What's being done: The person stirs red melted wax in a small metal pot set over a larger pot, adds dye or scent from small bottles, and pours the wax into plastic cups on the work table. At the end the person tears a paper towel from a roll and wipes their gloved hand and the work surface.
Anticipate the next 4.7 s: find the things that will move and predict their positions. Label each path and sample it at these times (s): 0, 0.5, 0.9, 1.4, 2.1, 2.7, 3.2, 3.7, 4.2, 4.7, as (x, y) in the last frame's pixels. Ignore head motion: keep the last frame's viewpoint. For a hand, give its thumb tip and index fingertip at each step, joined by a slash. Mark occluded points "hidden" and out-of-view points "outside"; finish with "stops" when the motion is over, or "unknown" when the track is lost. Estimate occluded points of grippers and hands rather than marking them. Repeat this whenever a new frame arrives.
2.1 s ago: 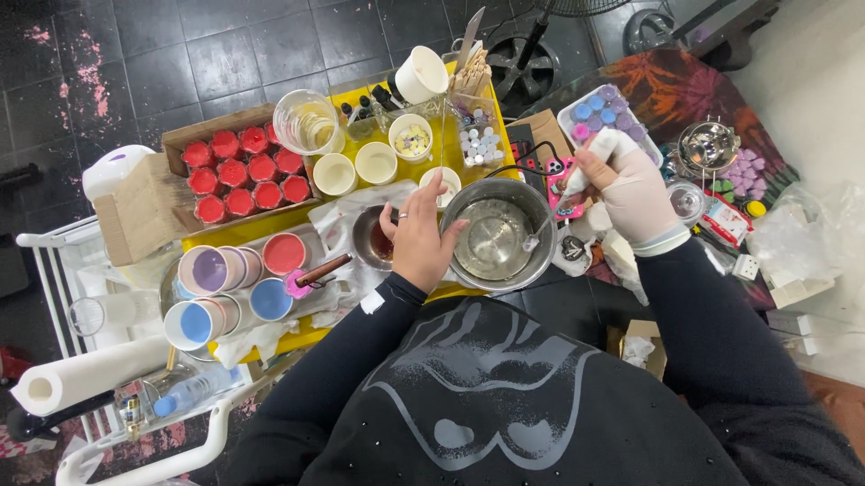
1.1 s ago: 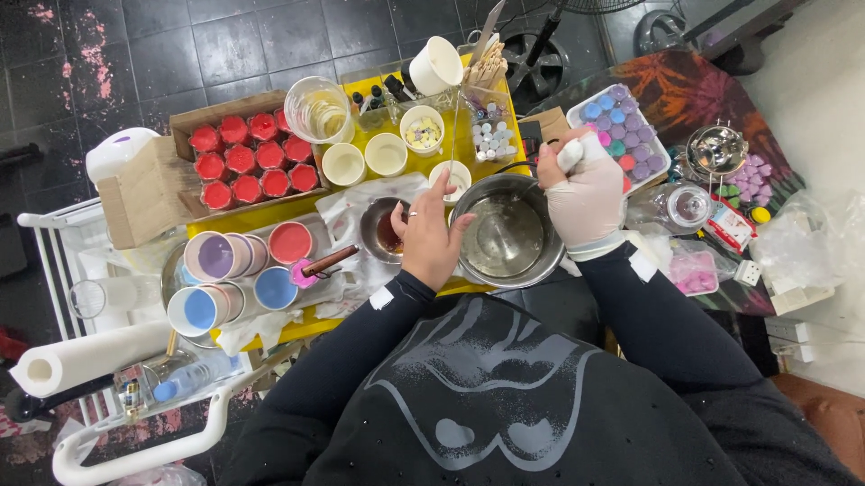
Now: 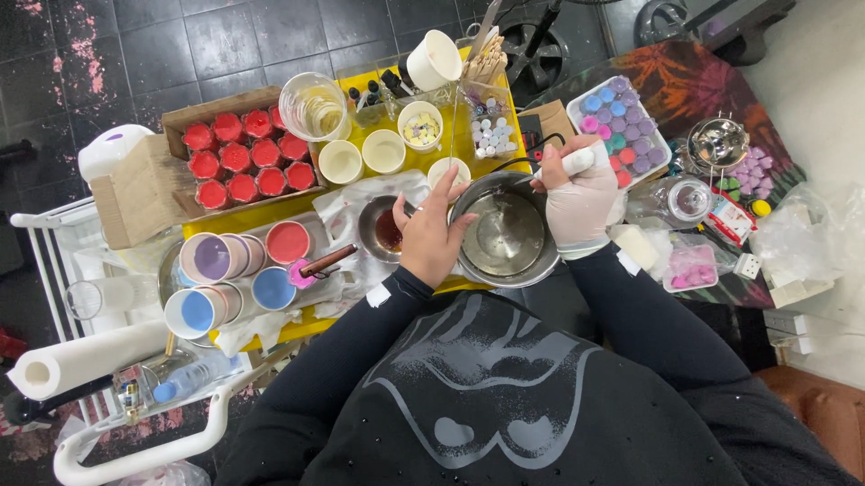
long metal spoon with white handle: (543, 178) (529, 180) (531, 185) (536, 176) (519, 186) (505, 199) (493, 205) (493, 214) (552, 197) (492, 182)
left hand: (472, 215)/(451, 167) (479, 219)/(447, 168) (477, 219)/(446, 168) (476, 218)/(446, 168) (469, 214)/(449, 170) (457, 208)/(448, 168) (456, 208)/(447, 167) (456, 208)/(446, 168) (435, 203)/(430, 174) (401, 231)/(401, 222)
right hand: (549, 151)/(561, 152) (530, 156)/(542, 157) (535, 163)/(545, 164) (538, 152)/(546, 155) (515, 163)/(526, 167) (496, 181)/(506, 184) (484, 192)/(495, 196) (482, 204)/(495, 207) (563, 172)/(577, 166) (499, 171)/(506, 175)

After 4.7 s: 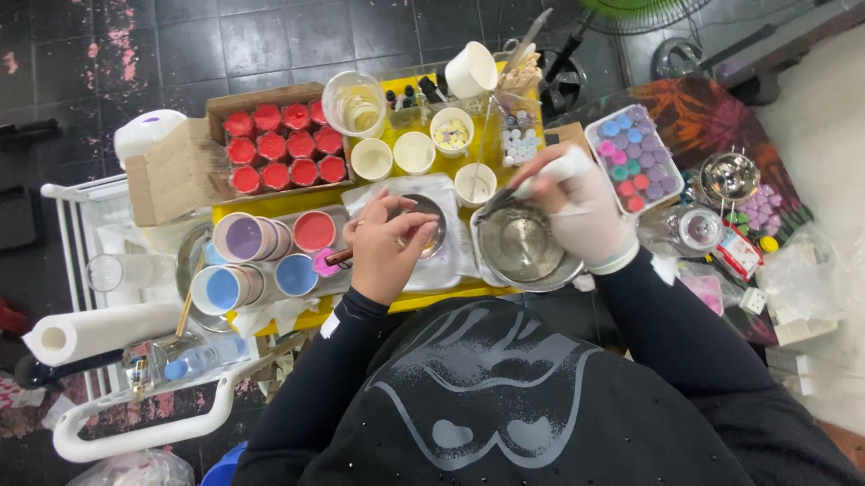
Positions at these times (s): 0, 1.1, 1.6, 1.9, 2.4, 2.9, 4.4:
long metal spoon with white handle: (527, 186) (444, 210) (449, 218) (453, 222) (449, 234) (463, 220) (436, 212)
left hand: (430, 230)/(431, 221) (418, 234)/(416, 222) (424, 229)/(421, 223) (426, 236)/(419, 222) (429, 235)/(424, 229) (420, 239)/(416, 235) (404, 284)/(393, 241)
right hand: (536, 177)/(541, 181) (441, 226)/(445, 212) (442, 234)/(449, 219) (445, 240)/(451, 225) (441, 253)/(447, 234) (457, 242)/(463, 230) (427, 225)/(428, 215)

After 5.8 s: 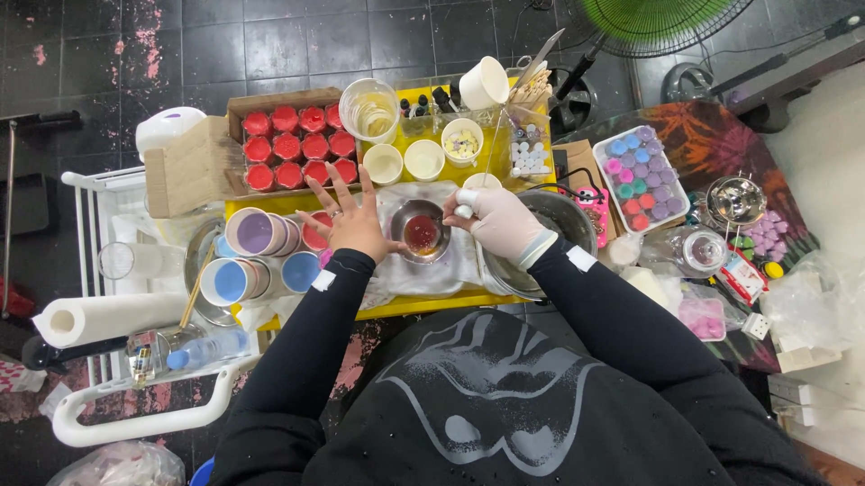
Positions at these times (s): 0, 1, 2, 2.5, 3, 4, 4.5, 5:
long metal spoon with white handle: (459, 213) (457, 216) (454, 239) (458, 242) (462, 243) (571, 218) (653, 230) (651, 228)
small metal pot with wooden handle: (420, 231) (420, 231) (420, 231) (420, 231) (420, 231) (420, 231) (420, 228) (399, 209)
left hand: (409, 253)/(360, 163) (398, 316)/(320, 202) (346, 300)/(348, 296) (344, 303)/(339, 302) (338, 301)/(329, 308) (360, 258)/(349, 237) (371, 251)/(362, 246) (337, 251)/(329, 247)
right hand: (445, 226)/(449, 216) (446, 228)/(441, 215) (450, 251)/(449, 248) (452, 254)/(451, 251) (456, 255)/(455, 252) (635, 199)/(609, 200) (753, 242)/(709, 231) (746, 237)/(699, 228)

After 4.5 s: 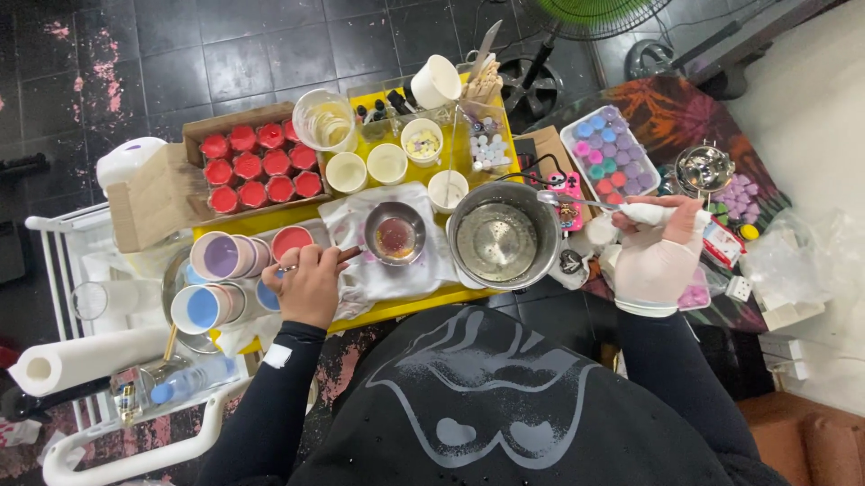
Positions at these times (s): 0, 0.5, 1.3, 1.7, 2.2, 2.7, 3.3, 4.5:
long metal spoon with white handle: (611, 208) (609, 207) (674, 195) (643, 196) (650, 212) (628, 209) (650, 216) (615, 238)
small metal pot with wooden handle: (395, 234) (371, 217) (496, 231) (498, 224) (514, 198) (503, 201) (533, 189) (506, 196)
left hand: (343, 262)/(334, 257) (302, 265)/(294, 262) (434, 258)/(431, 247) (444, 254)/(435, 241) (462, 229)/(445, 224) (490, 233)/(467, 240) (520, 241)/(501, 252) (461, 253)/(461, 235)
right hand: (704, 208)/(664, 202) (697, 204)/(654, 201) (725, 208)/(709, 198) (691, 206)/(672, 197) (650, 226)/(651, 221) (509, 258)/(529, 215) (541, 264)/(561, 235) (514, 266)/(563, 205)

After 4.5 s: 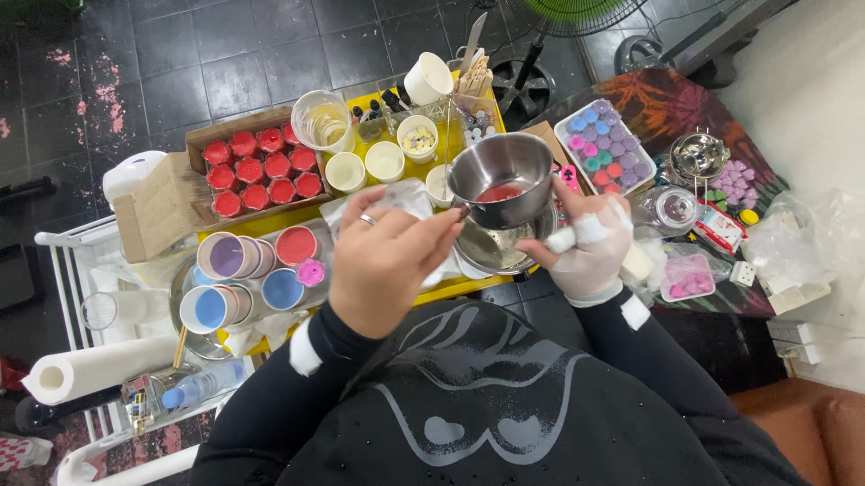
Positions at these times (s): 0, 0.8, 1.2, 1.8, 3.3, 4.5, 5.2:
long metal spoon with white handle: (608, 209) (682, 175) (633, 171) (534, 174) (718, 244) (595, 215) (608, 206)
small metal pot with wooden handle: (500, 180) (467, 173) (458, 199) (464, 190) (511, 181) (489, 227) (493, 222)
left hand: (456, 228)/(456, 210) (368, 214)/(369, 189) (347, 225)/(356, 201) (425, 228)/(422, 215) (497, 206)/(469, 211) (414, 244)/(415, 231) (430, 238)/(418, 205)
right hand: (511, 245)/(555, 181) (754, 222)/(702, 189) (654, 215)/(641, 186) (491, 231)/(518, 211) (812, 305)/(749, 255) (626, 230)/(619, 219) (617, 216)/(619, 206)

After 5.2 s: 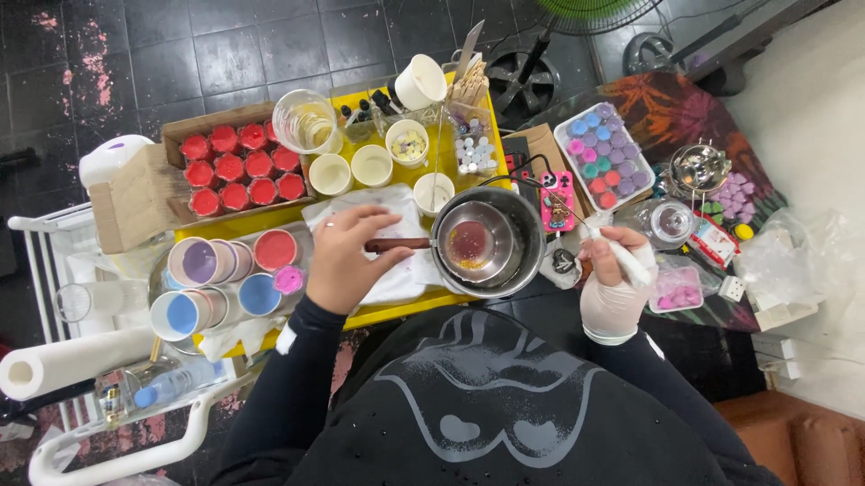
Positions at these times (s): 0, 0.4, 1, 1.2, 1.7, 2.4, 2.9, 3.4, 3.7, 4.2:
long metal spoon with white handle: (595, 232) (621, 250) (515, 298) (516, 300) (524, 298) (316, 373) (338, 254) (298, 260) stops
white paper towel roll: (78, 362) (78, 362) (78, 362) (78, 362) (78, 362) (78, 362) (78, 362) (78, 362) (78, 362) (69, 329)
left hand: (406, 254)/(395, 220) (363, 217)/(335, 188) (308, 285)/(316, 283) (299, 304)/(305, 303) (275, 317)/(282, 313) (247, 342)/(253, 334) (231, 348)/(236, 340) (194, 349)/(192, 346) (79, 351)/(29, 352) (87, 324)/(59, 332)
right hand: (604, 243)/(608, 231) (605, 240)/(612, 237) (508, 288)/(528, 289) (513, 284)/(522, 292) (528, 280)/(522, 287) (397, 369)/(430, 339) (367, 281)/(355, 263) (337, 306)/(335, 271) (349, 305)/(347, 292) (349, 311)/(345, 300)

